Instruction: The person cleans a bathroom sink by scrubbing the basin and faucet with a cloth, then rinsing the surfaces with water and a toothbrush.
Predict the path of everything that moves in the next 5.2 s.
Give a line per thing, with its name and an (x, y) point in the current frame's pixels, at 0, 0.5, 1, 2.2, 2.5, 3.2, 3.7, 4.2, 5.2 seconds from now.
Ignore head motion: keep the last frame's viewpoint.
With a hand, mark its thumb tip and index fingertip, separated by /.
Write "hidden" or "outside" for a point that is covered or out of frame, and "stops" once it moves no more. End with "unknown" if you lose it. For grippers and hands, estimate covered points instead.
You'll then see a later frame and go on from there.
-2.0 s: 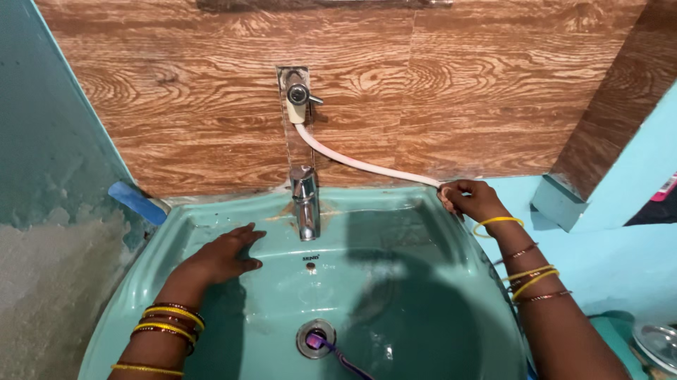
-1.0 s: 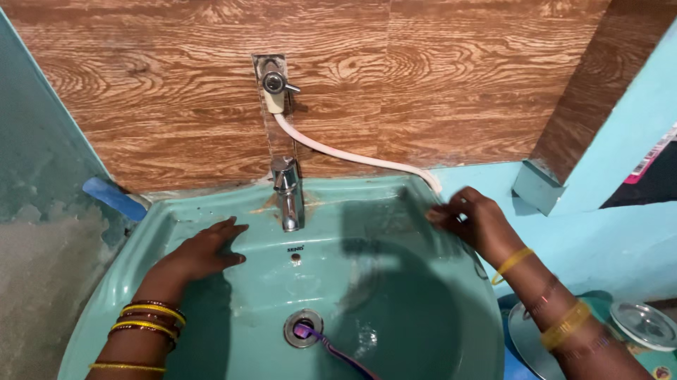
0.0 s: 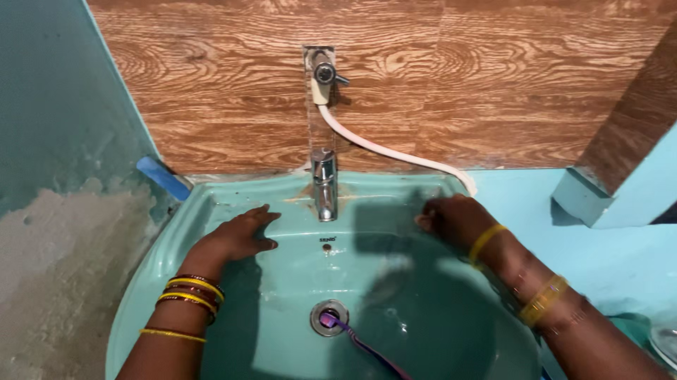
pink and peach cloth: (423, 221) (384, 203) (359, 222) (326, 257) (323, 273) (316, 310) (213, 350) (230, 307) (256, 239)
left hand: (273, 247)/(276, 214) (269, 253)/(259, 210) (291, 257)/(296, 219) (278, 252)/(283, 218) (277, 252)/(280, 218) (219, 302)/(214, 263) (187, 356)/(165, 317) (131, 304)/(127, 282) (185, 308)/(163, 269)
right hand: (420, 217)/(427, 217) (377, 203)/(381, 200) (369, 225)/(362, 220) (338, 263)/(337, 263) (368, 290)/(367, 288) (316, 311)/(315, 307) (219, 354)/(206, 341) (176, 355)/(167, 347) (250, 231)/(252, 208)

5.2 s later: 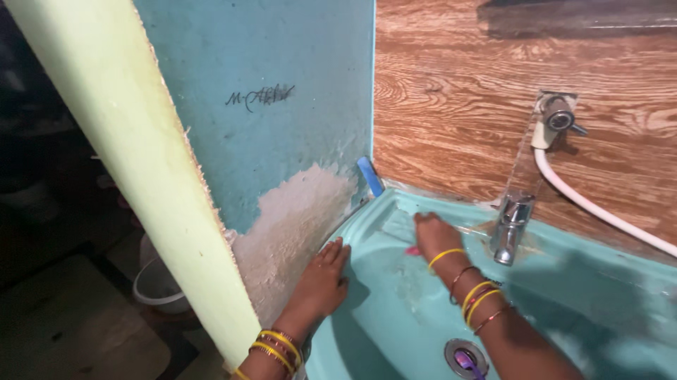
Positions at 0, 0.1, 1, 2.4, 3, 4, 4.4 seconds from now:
pink and peach cloth: (414, 251) (427, 245) (408, 236) hidden (372, 359) (399, 306) (411, 279)
left hand: (346, 279)/(342, 242) (352, 270)/(338, 231) (370, 267)/(361, 222) (375, 250)/(380, 222) (412, 258)/(424, 233) (415, 248)/(414, 229) (411, 243)/(411, 232)
right hand: (412, 242)/(421, 223) (425, 239)/(439, 225) (405, 229)/(403, 224) (490, 308)/(489, 310) (397, 373)/(380, 357) (407, 313)/(396, 305) (419, 290)/(411, 270)

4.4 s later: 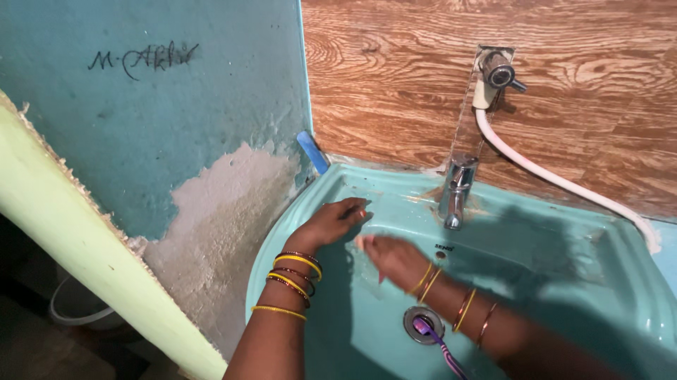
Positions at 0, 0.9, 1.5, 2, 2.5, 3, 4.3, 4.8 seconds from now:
pink and peach cloth: (366, 251) (477, 286) (480, 335) (490, 347) (465, 276) (500, 304) (570, 254) (543, 248)
left hand: (363, 215)/(363, 203) (373, 221)/(373, 208) (375, 228)/(374, 214) (376, 228)/(375, 213) (377, 229)/(376, 215) (376, 231)/(375, 215) (390, 242)/(385, 211) (406, 241)/(406, 214)
right hand: (375, 261)/(366, 242) (467, 284)/(447, 262) (485, 342)/(477, 337) (486, 341)/(488, 335) (460, 271)/(465, 269) (506, 294)/(508, 285) (566, 226)/(577, 224) (538, 230)/(552, 228)

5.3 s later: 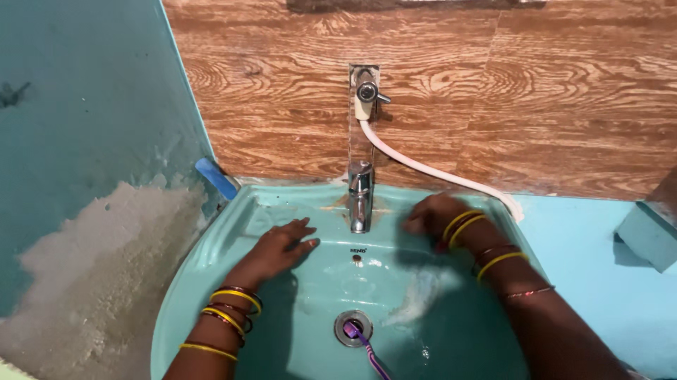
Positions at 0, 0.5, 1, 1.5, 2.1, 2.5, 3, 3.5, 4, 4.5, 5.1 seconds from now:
pink and peach cloth: (423, 232) (443, 227) (396, 197) (387, 199) (370, 208) (373, 233) (367, 233) (342, 257) (310, 226) (354, 202) (366, 194)
left hand: (313, 247)/(314, 231) (308, 240)/(307, 231) (309, 243)/(314, 237) (315, 246)/(318, 237) (314, 247)/(318, 241) (309, 248)/(314, 240) (308, 245)/(313, 236) (330, 232)/(343, 236) (296, 207)/(307, 209) (359, 199)/(355, 195) (365, 202)/(365, 194)
right hand: (411, 225)/(412, 225) (434, 228)/(444, 224) (391, 213)/(396, 200) (398, 196)/(392, 182) (368, 217)/(364, 200) (378, 245)/(370, 232) (377, 233)/(377, 220) (373, 229)/(366, 229) (389, 231)/(397, 228) stops

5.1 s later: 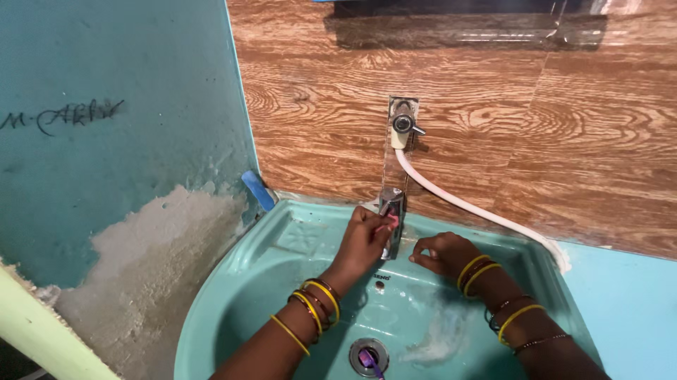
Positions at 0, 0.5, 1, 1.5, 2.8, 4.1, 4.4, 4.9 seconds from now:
pink and peach cloth: (390, 221) (371, 222) (397, 187) (371, 236) (341, 255) (376, 243) (378, 282) (393, 291)
left hand: (388, 229)/(389, 221) (362, 206)/(374, 199) (402, 202)/(404, 184) (374, 230)/(372, 212) (358, 223)/(360, 242) (368, 224)/(380, 240) (371, 270)/(378, 268) (375, 277)/(381, 280)
right hand: (412, 261)/(416, 258) (414, 263)/(414, 258) (416, 261)/(416, 256) (413, 261)/(413, 257) (415, 261)/(415, 255) (413, 262)/(414, 256) (400, 280)/(395, 262) (399, 288)/(395, 276)

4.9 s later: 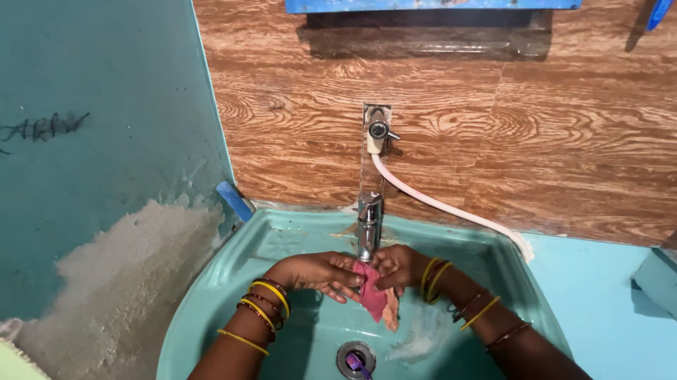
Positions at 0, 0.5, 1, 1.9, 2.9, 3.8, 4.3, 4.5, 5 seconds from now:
pink and peach cloth: (374, 292) (380, 167) (441, 215) (497, 244) (514, 250) (525, 361) (523, 352) (484, 301) (405, 244)
left hand: (357, 280)/(362, 282) (312, 261)/(309, 244) (309, 280)/(310, 261) (297, 262)/(300, 258) (302, 259)/(306, 255) (300, 264)/(305, 260) (303, 257)/(307, 254) (305, 260)/(309, 255) (307, 272)/(311, 248)
right hand: (380, 289)/(375, 277) (384, 164)/(391, 149) (444, 209)/(446, 209) (494, 255)/(499, 240) (516, 257)/(514, 249) (552, 369)/(532, 344) (534, 363)/(516, 343) (489, 307)/(483, 296) (412, 254)/(410, 252)

